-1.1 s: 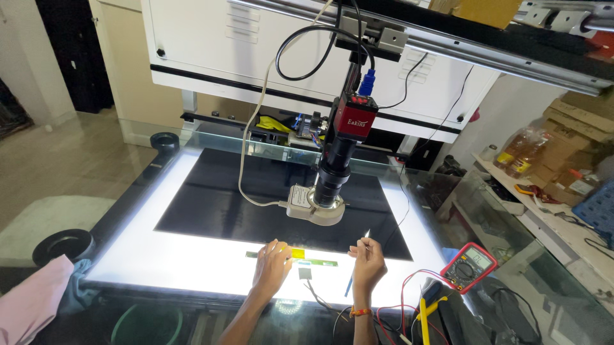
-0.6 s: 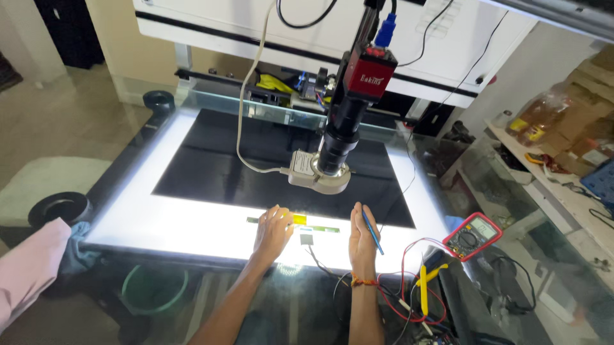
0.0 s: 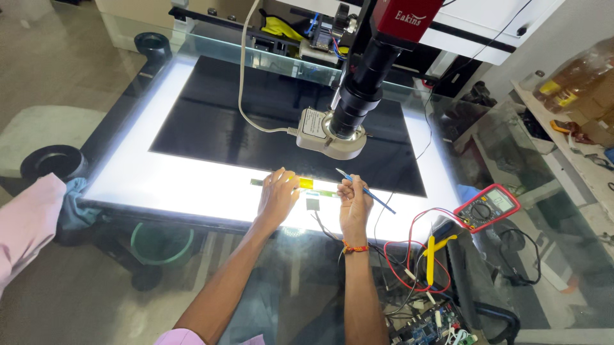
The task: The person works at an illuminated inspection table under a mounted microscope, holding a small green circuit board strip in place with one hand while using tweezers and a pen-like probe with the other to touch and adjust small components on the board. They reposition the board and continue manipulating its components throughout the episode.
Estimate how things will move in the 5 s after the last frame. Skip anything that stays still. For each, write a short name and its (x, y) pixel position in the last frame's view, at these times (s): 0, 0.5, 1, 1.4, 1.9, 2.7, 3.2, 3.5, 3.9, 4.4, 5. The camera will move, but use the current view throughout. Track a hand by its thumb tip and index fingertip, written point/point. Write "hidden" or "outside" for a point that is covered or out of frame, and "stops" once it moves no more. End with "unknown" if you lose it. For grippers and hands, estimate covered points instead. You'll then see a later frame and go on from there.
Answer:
blue pen-like precision knife: (366, 192) (345, 189) (353, 187) (351, 188) (361, 190) (361, 188) (352, 184) (345, 187) stops
right hand: (357, 177)/(353, 178) (322, 185)/(320, 187) (334, 176)/(330, 176) (334, 174)/(331, 172) (345, 177)/(343, 172) (340, 179)/(337, 181) (329, 180)/(330, 178) (323, 185)/(326, 184) stops

